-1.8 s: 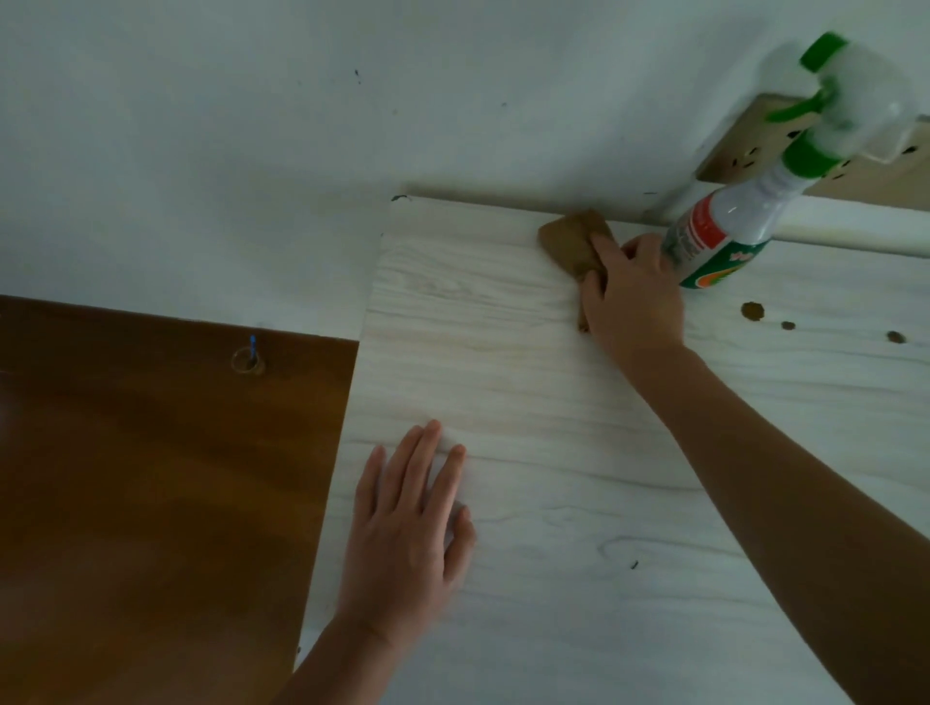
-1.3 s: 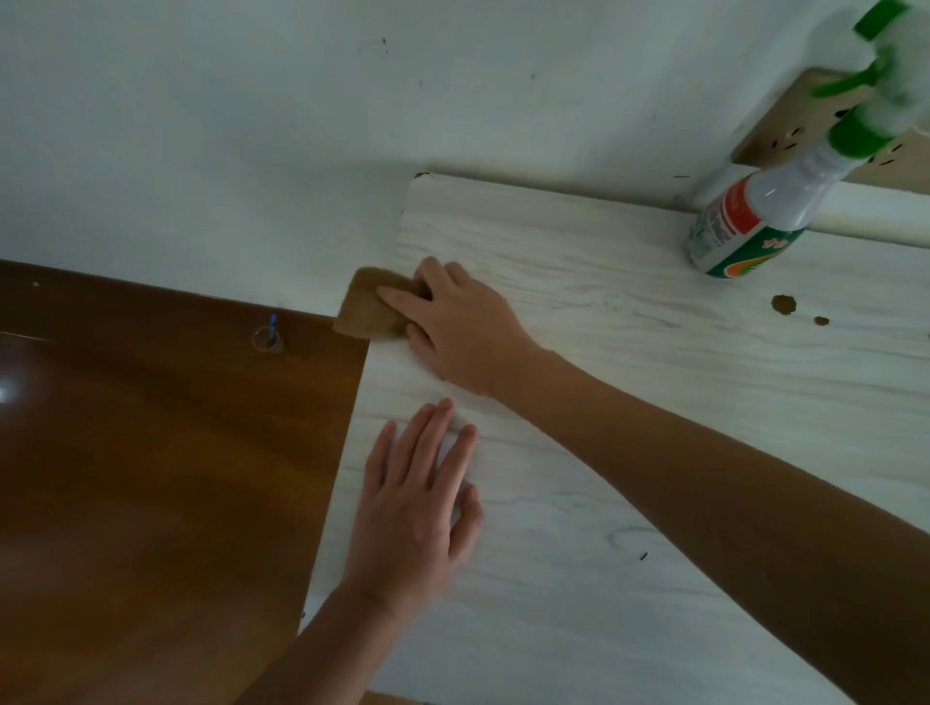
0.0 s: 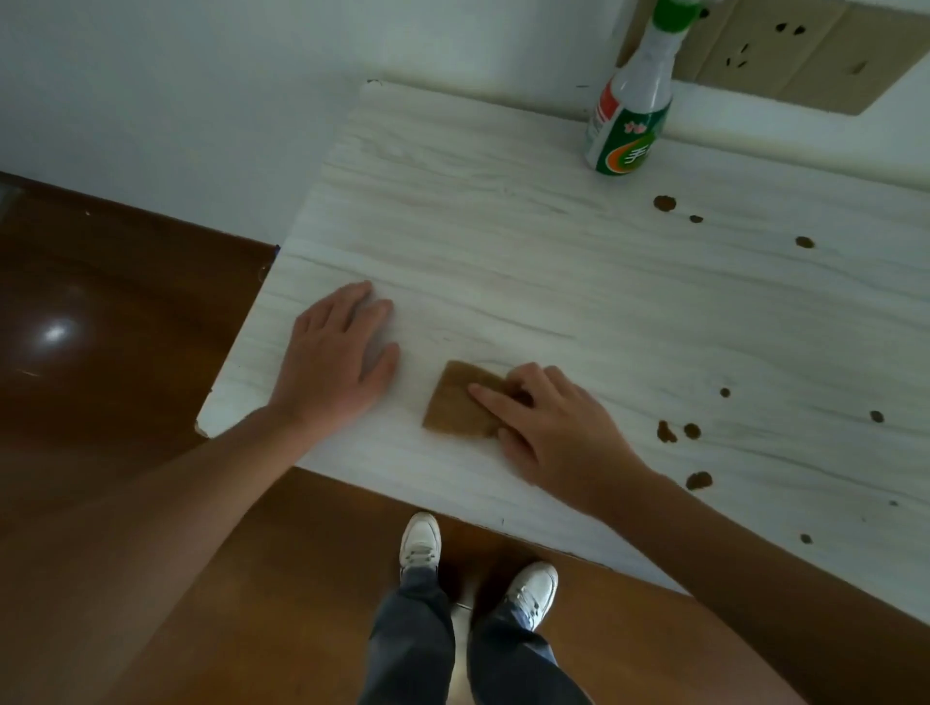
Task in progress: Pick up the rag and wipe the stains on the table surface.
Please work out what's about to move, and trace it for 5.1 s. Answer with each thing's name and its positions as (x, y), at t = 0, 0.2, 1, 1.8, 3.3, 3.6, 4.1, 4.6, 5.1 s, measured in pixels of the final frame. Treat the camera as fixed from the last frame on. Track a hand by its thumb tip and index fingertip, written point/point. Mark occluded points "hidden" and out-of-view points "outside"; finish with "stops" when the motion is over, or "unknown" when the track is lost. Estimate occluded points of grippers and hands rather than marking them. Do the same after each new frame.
brown rag: (472, 403) (588, 319) (655, 296) (639, 304) (643, 272) (652, 265) (636, 154) (692, 160) (681, 215)
left hand: (394, 345)/(384, 303) (412, 364)/(401, 318) (411, 367)/(400, 321) (534, 307)/(525, 261) stops
right hand: (500, 428)/(482, 383) (605, 345)/(606, 303) (662, 320)/(681, 282) (638, 330)/(657, 287) (643, 285)/(652, 255) (660, 295)/(671, 256) (634, 175)/(649, 151) (703, 180)/(711, 147) (707, 238)/(698, 203)

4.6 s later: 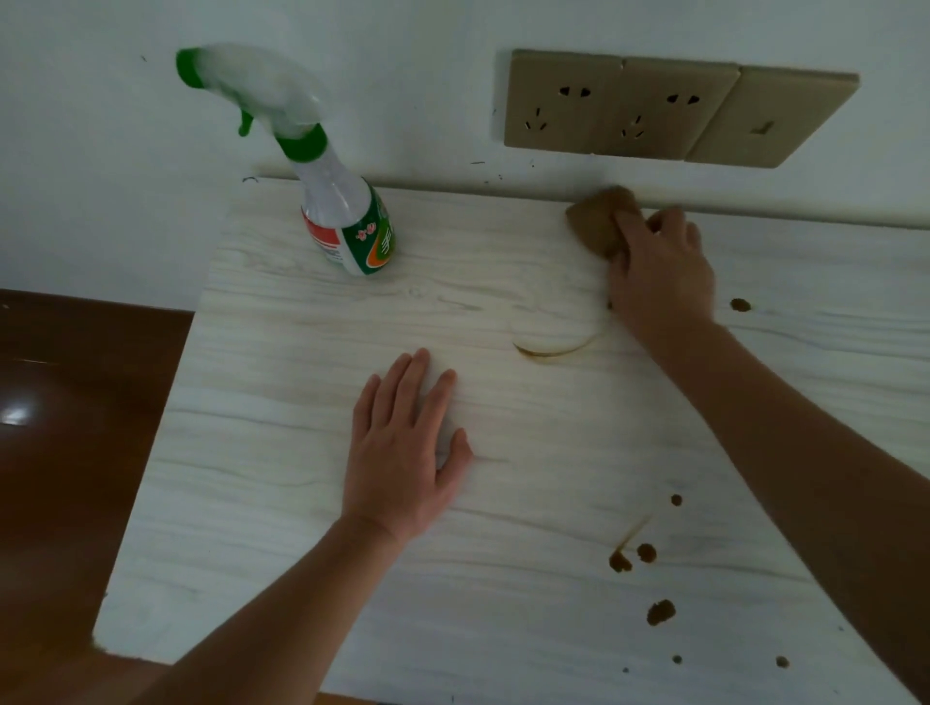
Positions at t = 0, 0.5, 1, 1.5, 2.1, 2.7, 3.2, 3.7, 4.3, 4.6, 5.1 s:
brown rag: (607, 228) (603, 296) (540, 401) (525, 292) (676, 220) (706, 232) (749, 277) (681, 310) (615, 505) (665, 349) (536, 493)
right hand: (622, 251)/(625, 211) (633, 321)/(619, 280) (571, 434)/(550, 384) (549, 329)/(541, 281) (683, 250)/(694, 213) (728, 259)/(726, 217) (771, 307)/(774, 259) (712, 334)/(690, 288) (637, 540)/(621, 480) (685, 379)/(684, 333) (549, 533)/(549, 476)

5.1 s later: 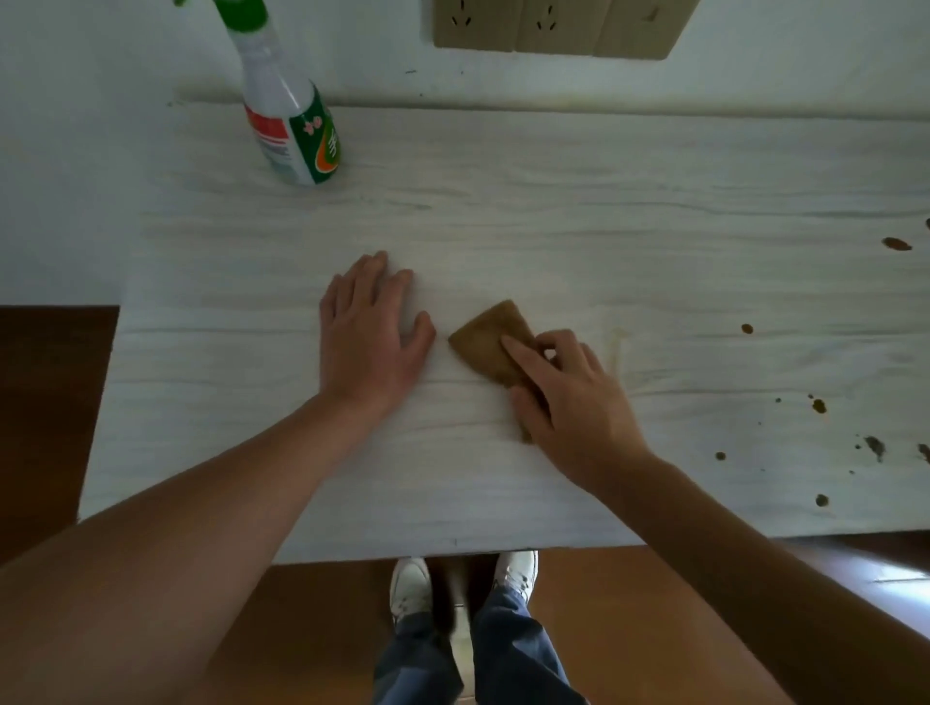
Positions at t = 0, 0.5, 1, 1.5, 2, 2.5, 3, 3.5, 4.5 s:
brown rag: (501, 353) (441, 379) (482, 371) (450, 289) (522, 276) (467, 378) (356, 308) (667, 329) (652, 393)
left hand: (424, 314)/(404, 277) (311, 393)/(298, 342) (306, 393)/(294, 342) (307, 392)/(295, 342) (307, 392)/(294, 341) (307, 393)/(295, 340) (307, 392)/(293, 340) (310, 394)/(290, 345) (496, 418)/(477, 368)
right hand: (517, 383)/(511, 338) (431, 415)/(434, 352) (469, 406)/(483, 352) (419, 316)/(444, 264) (494, 295)/(520, 249) (454, 414)/(458, 350) (338, 342)/(349, 282) (650, 358)/(664, 303) (642, 433)/(636, 370)

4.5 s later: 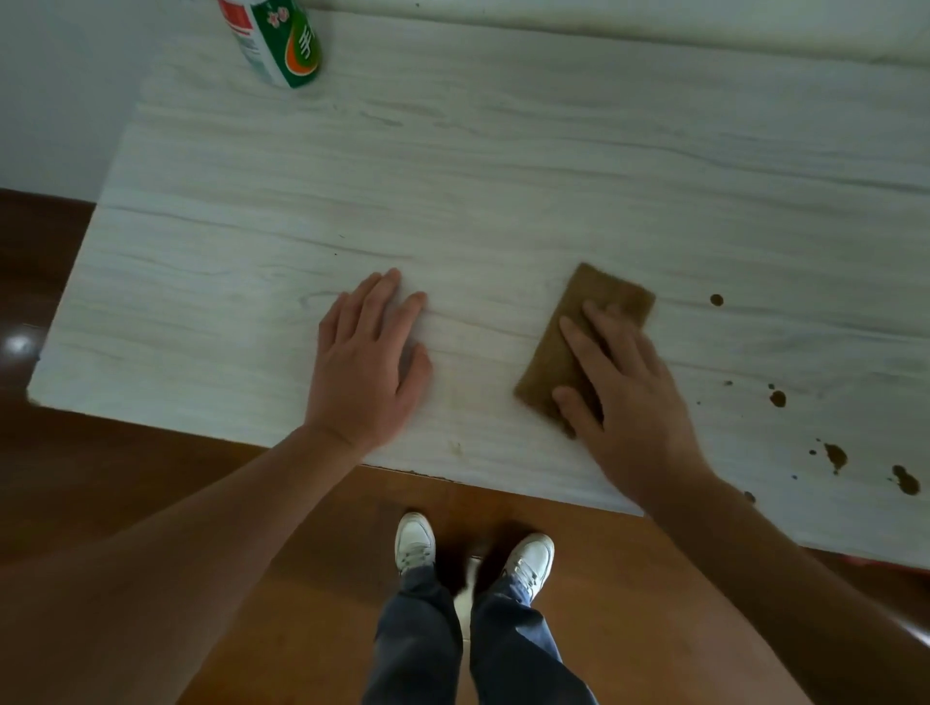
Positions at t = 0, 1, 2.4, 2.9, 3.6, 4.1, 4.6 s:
brown rag: (581, 346) (484, 328) (316, 344) (376, 383) (708, 423) (746, 277) (654, 398)
left hand: (416, 343)/(412, 293) (388, 339)/(390, 313) (202, 313)/(199, 270) (195, 311)/(194, 274) (571, 376)/(558, 319) (564, 368)/(550, 314) (570, 368)/(556, 314)
right hand: (558, 384)/(572, 321) (471, 369)/(476, 309) (292, 368)/(313, 313) (367, 416)/(367, 356) (681, 458)/(698, 396) (719, 304)/(742, 250) (640, 436)/(635, 370)

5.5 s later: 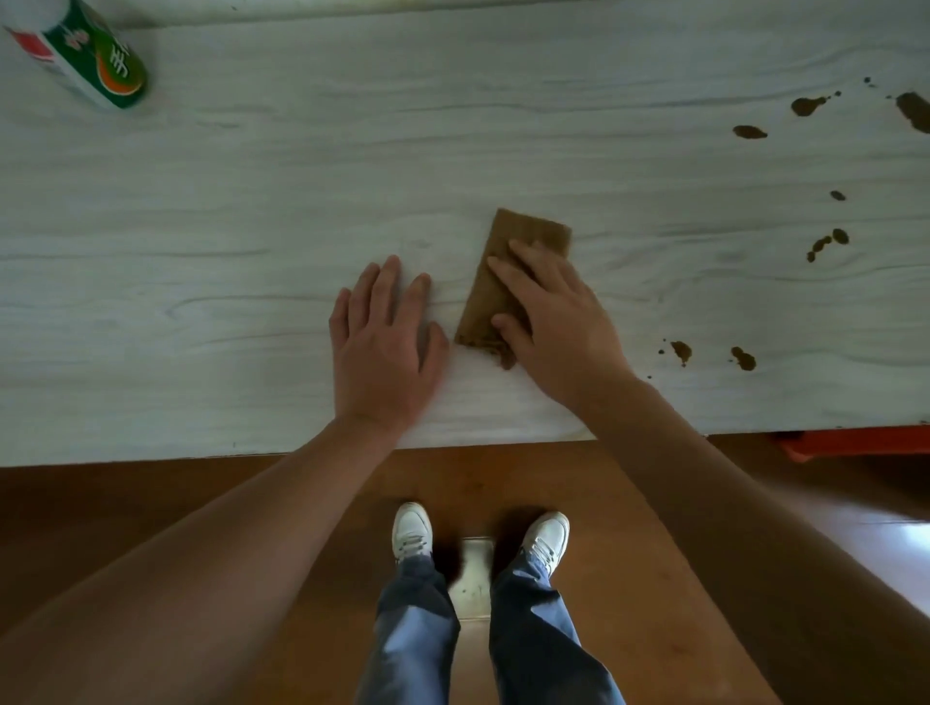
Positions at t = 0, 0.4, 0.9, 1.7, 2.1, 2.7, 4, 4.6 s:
brown rag: (511, 283) (528, 368) (370, 344) (607, 385) (861, 308) (761, 350) (646, 367) (606, 302)
left hand: (430, 321)/(415, 277) (414, 320)/(410, 280) (294, 301)/(287, 261) (581, 300)/(565, 256) (578, 318)/(567, 268) (580, 314)/(569, 265) (574, 313)/(568, 264) (434, 330)/(433, 282)
right hand: (500, 313)/(501, 254) (505, 406)/(522, 344) (364, 378)/(356, 322) (596, 427)/(600, 364) (831, 323)/(877, 281) (753, 386)/(755, 328) (626, 404)/(637, 346) (579, 324)/(602, 274)

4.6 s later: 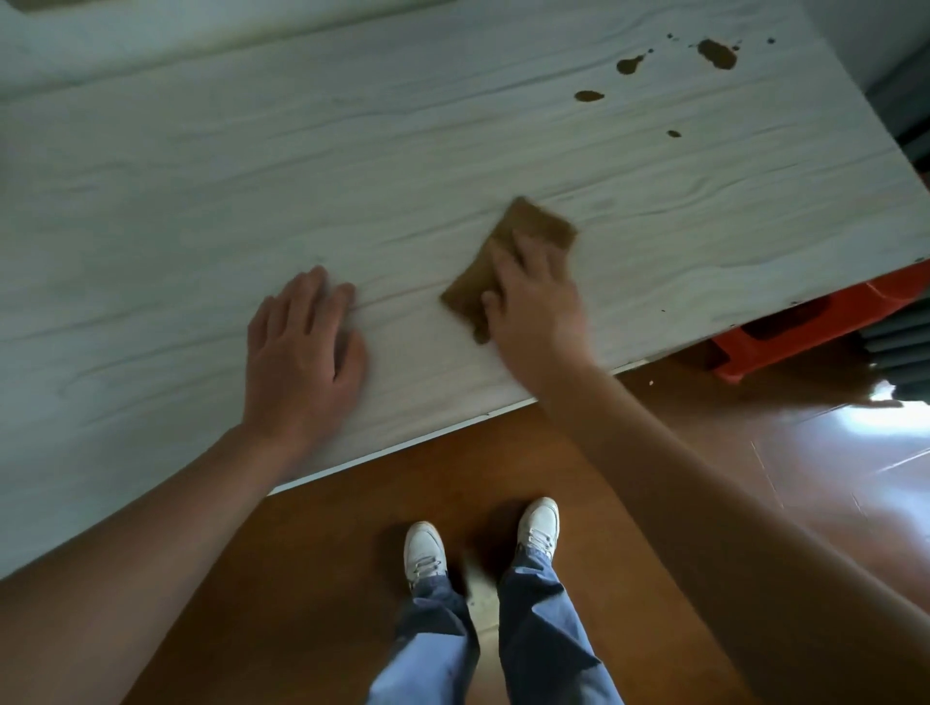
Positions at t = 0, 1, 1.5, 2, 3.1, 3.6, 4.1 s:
brown rag: (507, 266) (410, 363) (704, 272) (673, 315) (857, 232) (687, 236) (708, 153)
left hand: (352, 333)/(341, 289) (341, 332)/(334, 293) (345, 339)/(334, 299) (619, 265)/(596, 223) (604, 252)/(587, 206) stops
right hand: (489, 292)/(497, 243) (416, 396)/(400, 340) (696, 295)/(707, 250) (689, 346)/(669, 295) (848, 260)/(857, 215) (681, 262)/(673, 218) (698, 174)/(704, 133)

